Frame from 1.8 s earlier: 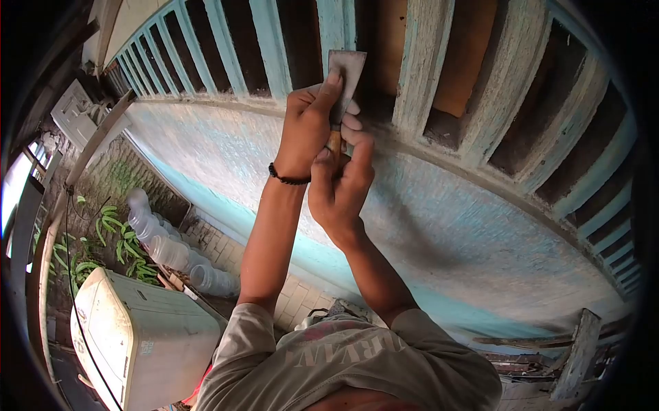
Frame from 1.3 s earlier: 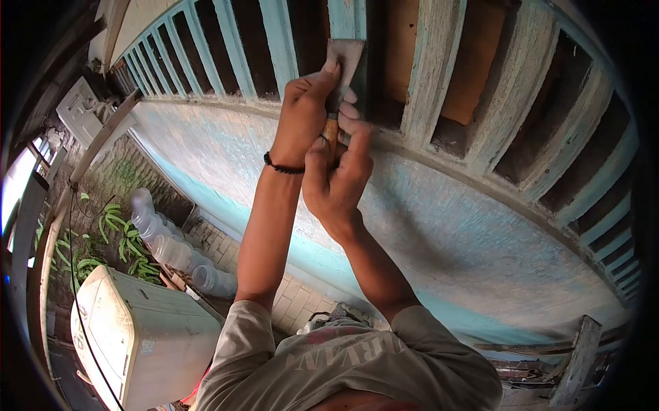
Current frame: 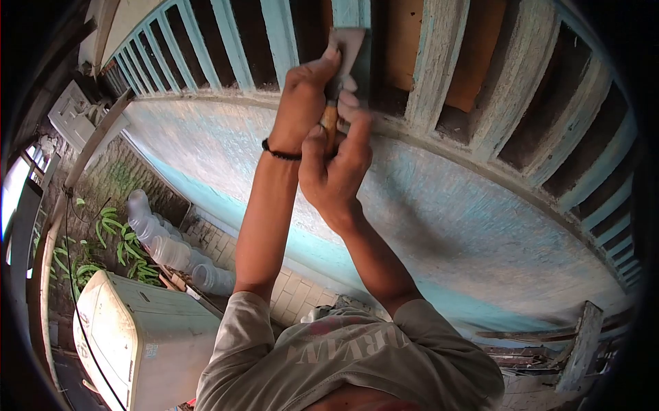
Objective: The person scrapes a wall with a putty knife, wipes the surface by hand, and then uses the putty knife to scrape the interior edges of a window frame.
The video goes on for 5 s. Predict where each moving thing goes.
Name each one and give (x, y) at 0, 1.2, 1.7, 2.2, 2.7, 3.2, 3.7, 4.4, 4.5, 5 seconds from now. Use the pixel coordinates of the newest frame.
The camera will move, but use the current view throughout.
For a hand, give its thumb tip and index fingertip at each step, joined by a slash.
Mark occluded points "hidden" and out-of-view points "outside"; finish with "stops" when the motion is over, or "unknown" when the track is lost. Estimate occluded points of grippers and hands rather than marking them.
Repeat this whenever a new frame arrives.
wooden-handled putty knife: (335, 90) (361, 116) (357, 105) (355, 117) (340, 142) (337, 118) (335, 121) (347, 99) (348, 117) (354, 132)
left hand: (331, 50)/(349, 82) (360, 77)/(374, 110) (351, 67)/(370, 102) (350, 81)/(367, 111) (338, 106)/(353, 138) (332, 82)/(350, 115) (333, 87)/(348, 118) (344, 58)/(362, 93) (347, 76)/(365, 111) (353, 93)/(367, 129)
right hand: (314, 128)/(335, 104) (348, 153)/(364, 126) (341, 147)/(358, 122) (334, 159)/(353, 133) (325, 174)/(345, 151) (318, 160)/(342, 132) (318, 161)/(339, 136) (325, 141)/(349, 114) (327, 154)/(352, 128) (336, 166)/(357, 142)

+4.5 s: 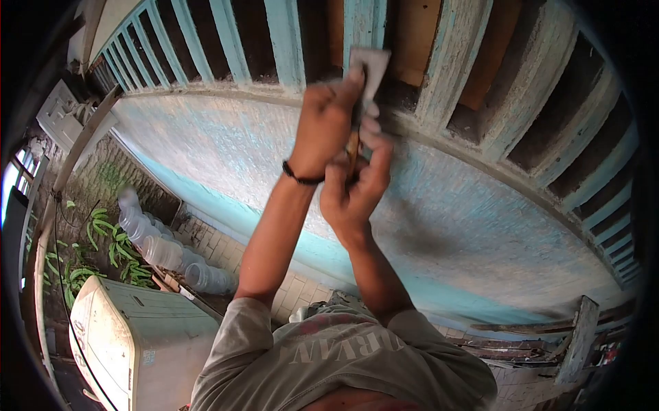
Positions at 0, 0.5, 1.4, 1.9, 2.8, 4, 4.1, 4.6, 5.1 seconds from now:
wooden-handled putty knife: (357, 113) (363, 129) (371, 105) (365, 118) (366, 118) (362, 137) (363, 140) (366, 125) (370, 118)
left hand: (358, 68)/(375, 106) (363, 87)/(376, 126) (371, 54)/(386, 97) (366, 73)/(381, 113) (369, 68)/(386, 109) (367, 93)/(379, 136) (368, 93)/(381, 133) (368, 80)/(382, 115) (373, 69)/(387, 116)
right hand: (334, 152)/(361, 124) (343, 165)/(365, 139) (347, 147)/(373, 118) (341, 162)/(365, 135) (339, 156)/(369, 127) (339, 172)/(364, 149) (340, 173)/(364, 151) (338, 163)/(366, 135) (341, 158)/(370, 132)

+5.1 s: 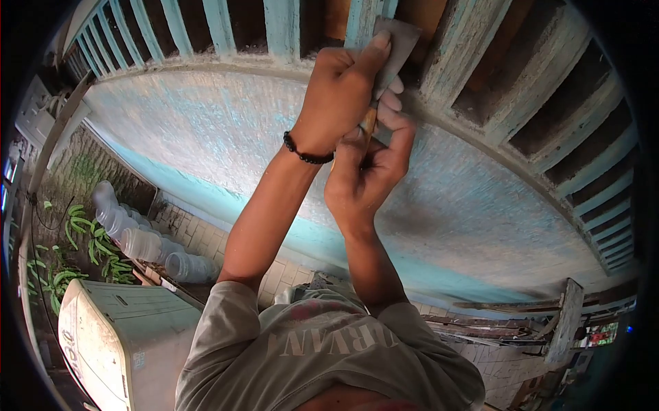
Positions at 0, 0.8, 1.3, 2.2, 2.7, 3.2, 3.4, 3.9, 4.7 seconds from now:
wooden-handled putty knife: (378, 90) (361, 129) (360, 129) (367, 133) (371, 119) (360, 122) (366, 115) (360, 114) (354, 128)
left hand: (384, 39)/(395, 90) (366, 82)/(375, 127) (366, 82)/(378, 125) (374, 88)/(383, 124) (372, 67)/(387, 112) (369, 71)/(376, 113) (372, 66)/(381, 110) (367, 67)/(376, 112) (362, 80)/(371, 122)
right hand: (344, 134)/(376, 106) (332, 168)/(360, 143) (334, 166)/(358, 141) (345, 169)/(367, 147) (346, 158)/(365, 138) (330, 157)/(356, 134) (337, 151)/(366, 128) (328, 154)/(357, 128) (324, 164)/(353, 140)

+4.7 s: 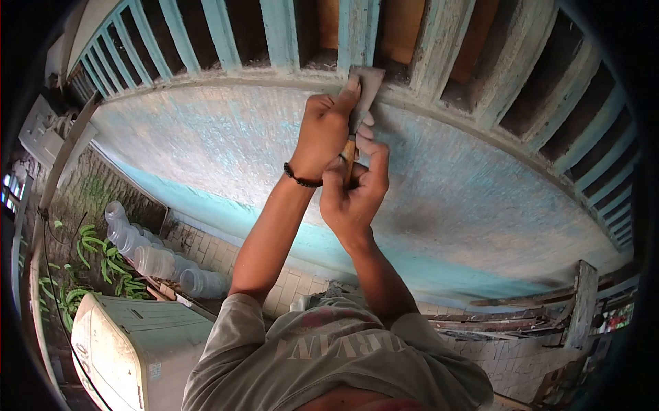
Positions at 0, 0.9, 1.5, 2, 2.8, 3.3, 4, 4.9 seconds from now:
wooden-handled putty knife: (353, 125) (343, 248) (372, 239) (425, 227) (494, 77) (486, 67) (481, 105) (485, 85)
left hand: (356, 82)/(368, 119) (311, 253)/(299, 247) (365, 241)/(363, 226) (398, 230)/(392, 226) (348, 126)/(330, 80) unknown
right hand: (329, 161)/(353, 137) (342, 252)/(347, 250) (376, 250)/(380, 238) (439, 236)/(444, 221) (497, 77)/(507, 62) (477, 73)/(496, 75) (495, 85)/(511, 90) (485, 78)/(503, 74)

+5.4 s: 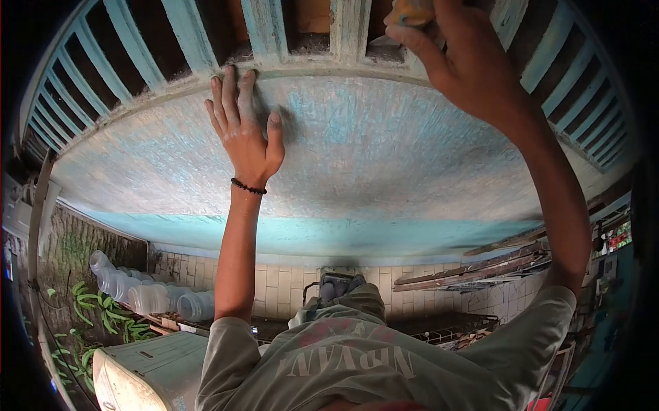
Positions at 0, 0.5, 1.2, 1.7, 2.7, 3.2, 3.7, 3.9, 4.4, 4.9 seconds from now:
wooden-handled putty knife: (399, 27) (413, 26) (405, 34) (416, 32) (365, 57) hidden hidden hidden hidden (428, 23)
left hand: (278, 111)/(254, 72) (280, 109)/(254, 73) (278, 110)/(254, 73) (279, 108)/(255, 72) (264, 143)/(238, 109) (386, 171)/(381, 159) (450, 138)/(447, 90) (364, 123)/(348, 83) (403, 130)/(398, 75) (214, 97)/(184, 78)
right hand: (400, 29)/(415, 14) (417, 14)/outside (408, 40)/(428, 27) (413, 37)/(431, 17) (352, 7)/outside (358, 36)/(375, 21) outside outside outside outside

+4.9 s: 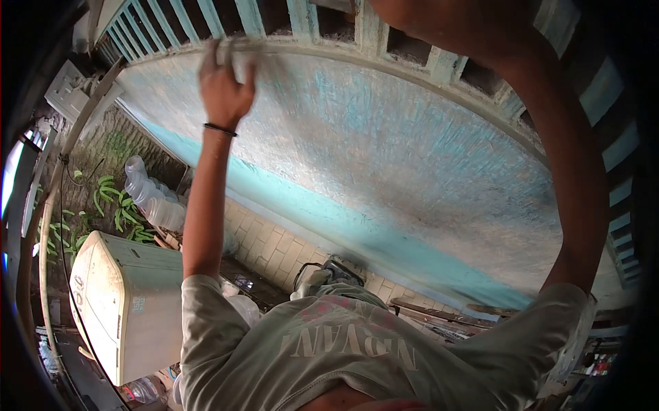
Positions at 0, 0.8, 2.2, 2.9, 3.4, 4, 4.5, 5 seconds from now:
wooden-handled putty knife: (345, 5) outside outside outside outside outside outside (265, 1)
left hand: (254, 58)/(236, 37) (219, 87)/(206, 72) (267, 75)/(264, 44) stops
right hand: outside outside outside outside outside (295, 3)/outside (288, 5)/outside outside

